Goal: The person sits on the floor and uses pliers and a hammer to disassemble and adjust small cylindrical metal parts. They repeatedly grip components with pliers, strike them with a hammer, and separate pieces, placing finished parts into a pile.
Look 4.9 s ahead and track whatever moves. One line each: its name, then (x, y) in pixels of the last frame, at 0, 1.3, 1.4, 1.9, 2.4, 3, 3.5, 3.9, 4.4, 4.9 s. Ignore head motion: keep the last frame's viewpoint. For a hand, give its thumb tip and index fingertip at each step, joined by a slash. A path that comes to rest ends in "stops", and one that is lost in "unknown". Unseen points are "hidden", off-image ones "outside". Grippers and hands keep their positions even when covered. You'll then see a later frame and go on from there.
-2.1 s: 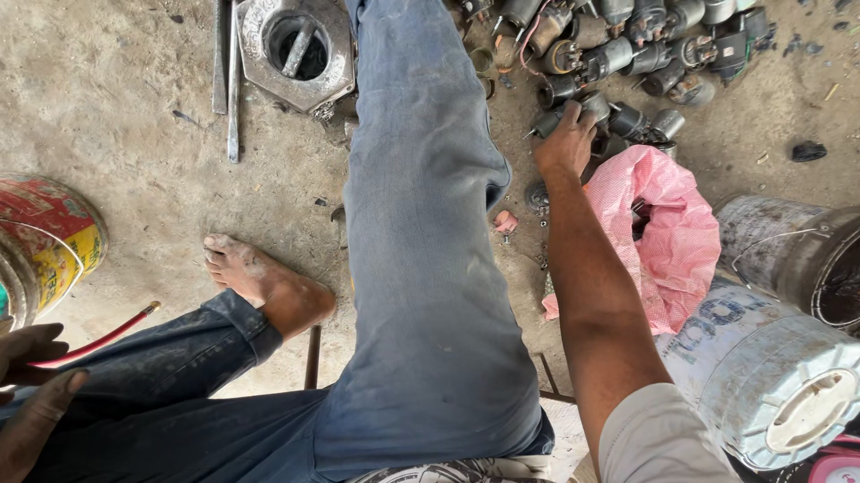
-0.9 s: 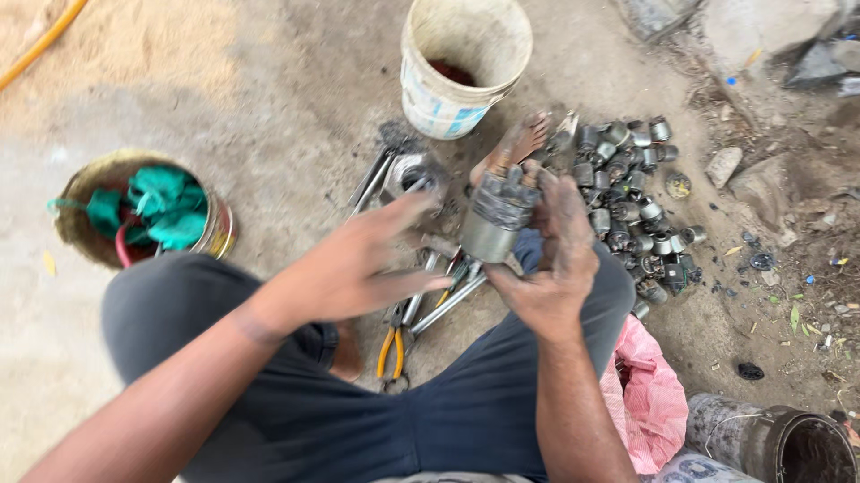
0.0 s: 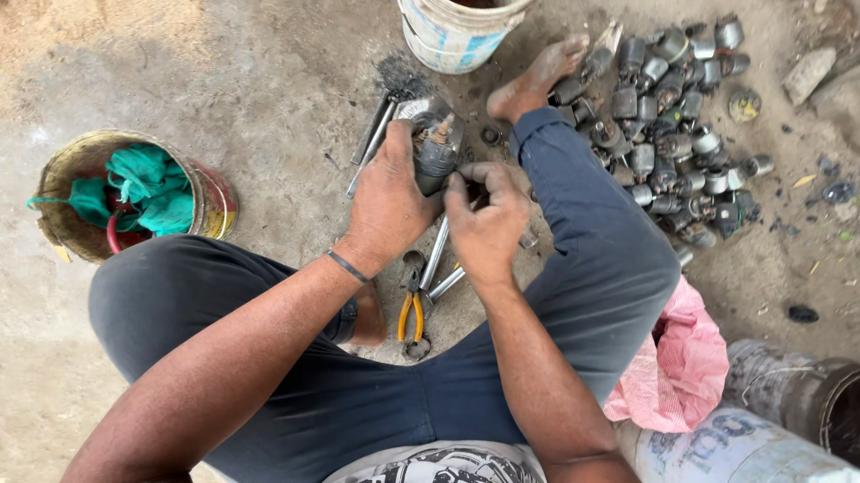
cylindrical metal solenoid with black cap: (434, 152) (431, 195) (434, 177) (456, 162) (433, 154) (451, 179) (455, 170) (455, 175) (434, 147) (434, 144)
strip of black tape: (454, 177) (481, 191) (508, 193) (488, 159) (506, 181) (519, 172) (520, 169) (522, 168) (527, 166) (402, 259)
left hand: (446, 181)/(408, 127) (435, 171)/(427, 157) (451, 201)/(435, 142) (475, 155)/(451, 126) (462, 141)/(437, 120) (471, 151)/(460, 144) (480, 167)/(448, 132) (481, 163)/(462, 148) (452, 116)/(425, 112) (460, 134)/(435, 113)
right hand: (455, 180)/(461, 178) (556, 179)/(550, 180) (557, 158)/(552, 183) (485, 167)/(484, 162) (504, 152)/(501, 152) (554, 139)/(541, 152) (561, 136)/(554, 148) (581, 134)/(576, 144) (532, 131)/(531, 135) (417, 237)/(412, 217)

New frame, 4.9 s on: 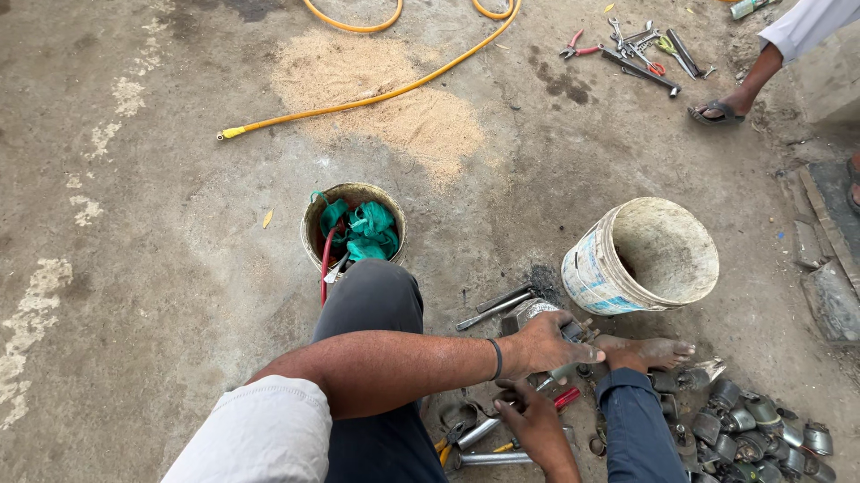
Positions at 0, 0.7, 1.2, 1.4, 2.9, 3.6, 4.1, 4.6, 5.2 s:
cylindrical metal solenoid with black cap: (570, 349) (575, 365) (582, 390) (583, 387) (570, 385) (570, 386) (577, 382) stops
left hand: (601, 356)/(579, 331) (604, 354)/(588, 346) (584, 425)/(610, 375) (589, 420)/(601, 374) (597, 369)/(589, 358) (598, 369)/(587, 357) (597, 368)/(591, 357) (596, 369)/(590, 356) (589, 368)/(595, 356)
right hand: (498, 404)/(502, 386) (551, 390)/(545, 370) (543, 406)/(542, 398) (541, 398)/(542, 398) (535, 379)/(544, 379) (537, 384)/(550, 379) (546, 383)/(567, 375) stops

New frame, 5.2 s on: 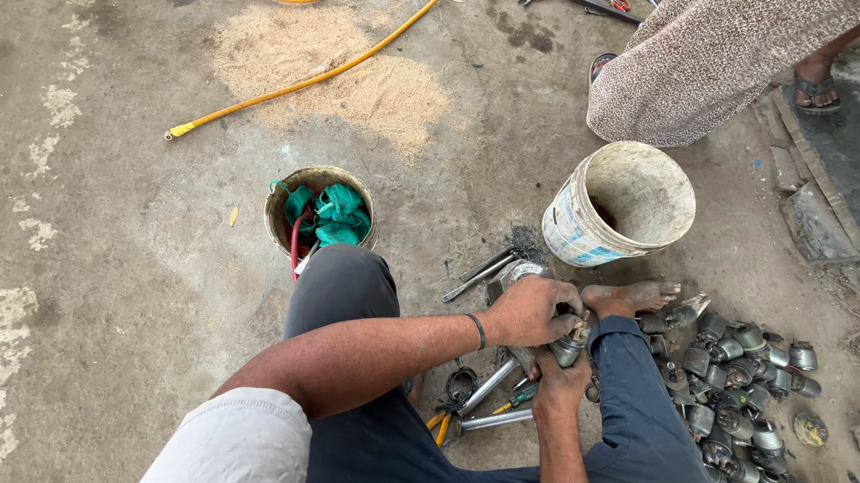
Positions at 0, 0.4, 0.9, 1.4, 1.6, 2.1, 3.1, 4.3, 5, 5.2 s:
cylindrical metal solenoid with black cap: (568, 339) (573, 339) (558, 307) (544, 276) (549, 287) (561, 312) (559, 364) (561, 337) (558, 333) (557, 318)
left hand: (571, 325)/(576, 313) (579, 367)/(561, 323) (583, 313)/(563, 295) (551, 250)/(551, 272) (575, 292)/(557, 270) (580, 349)/(583, 305) (542, 386)/(586, 326) (567, 306)/(578, 334) (572, 334)/(573, 304) unknown
right hand: (536, 345)/(555, 337) (544, 346)/(554, 342) (545, 336)/(544, 330) (558, 338)/(552, 335) (564, 336)/(560, 331) (561, 345)/(556, 346) (565, 367)/(566, 352) (529, 362)/(578, 342) (529, 368)/(576, 338) (547, 360)/(579, 339)

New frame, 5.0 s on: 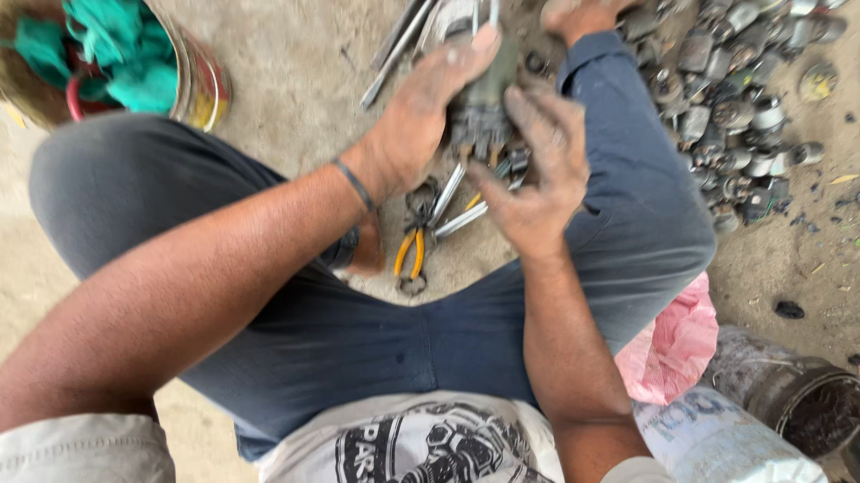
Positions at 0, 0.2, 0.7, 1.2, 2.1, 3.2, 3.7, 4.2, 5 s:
cylindrical metal solenoid with black cap: (482, 97) (477, 70) (463, 2) outside outside outside outside outside (385, 12)
yellow-handled pliers: (413, 246) (413, 246) (413, 246) (415, 234) (420, 214) (429, 170) (416, 175) (356, 202) (387, 204)
right hand: (462, 158)/(510, 93) (479, 140)/(516, 92) (419, 235)/(414, 225) (417, 212)/(421, 193) (450, 184)/(456, 175) (467, 175)/(434, 154) (432, 181)/(418, 171) (397, 256)/(362, 192) (417, 251)/(379, 218)

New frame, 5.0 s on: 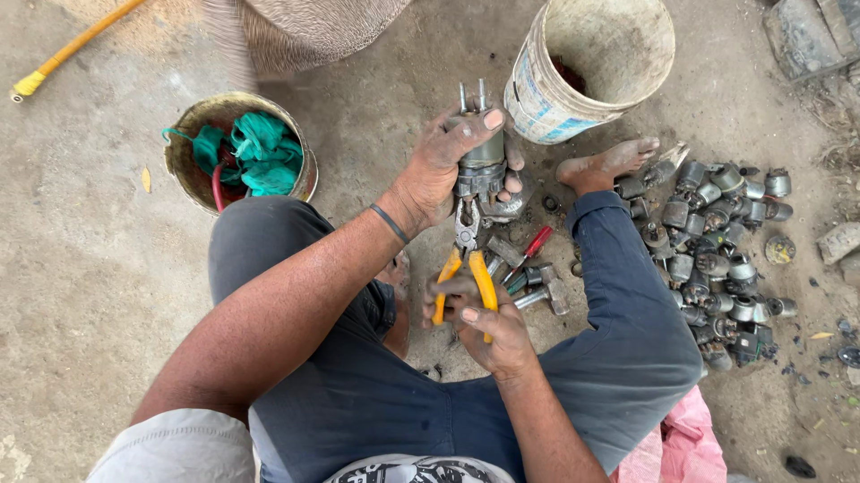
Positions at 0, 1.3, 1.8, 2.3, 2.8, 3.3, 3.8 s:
cylindrical metal solenoid with black cap: (480, 152) (474, 158) (460, 147) (479, 165) (480, 172) (479, 150) (514, 213)
yellow-handled pliers: (465, 266) (464, 269) (472, 266) (479, 267) (480, 276) (477, 265) (440, 202)
left hand: (493, 115)/(503, 122) (494, 127)/(487, 129) (460, 101)/(480, 120) (498, 137)/(502, 142) (493, 140)/(505, 147) (509, 154)/(501, 137) (551, 198)/(540, 184)
right hand: (467, 315)/(437, 287) (461, 309)/(436, 275) (469, 319)/(441, 263) (459, 312)/(446, 284) (467, 323)/(443, 297) (456, 297)/(457, 259) (516, 250)/(502, 237)

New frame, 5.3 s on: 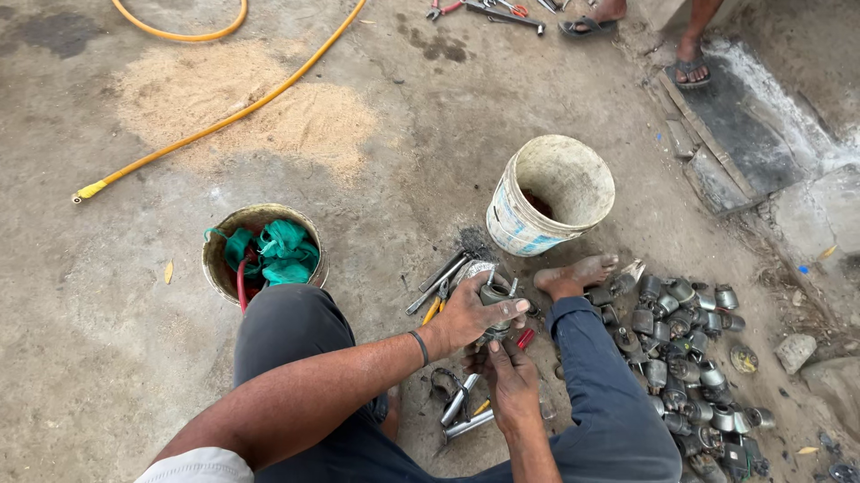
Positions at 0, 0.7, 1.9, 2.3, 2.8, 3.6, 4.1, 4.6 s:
cylindrical metal solenoid with black cap: (493, 313) (497, 311) (493, 308) (491, 307) (454, 255) (439, 239) (439, 254) (439, 267)
left hand: (526, 307)/(515, 298) (522, 306)/(516, 289) (521, 298)/(513, 290) (519, 292)/(501, 283) (465, 219)/(463, 228) (442, 208)/(439, 211) unknown
right hand: (495, 343)/(486, 337) (493, 342)/(490, 340) (498, 346)/(485, 345) (489, 350)/(485, 344) (423, 386)/(444, 366) (432, 377)/(444, 369) (485, 345)/(491, 349) (455, 350)/(464, 347)

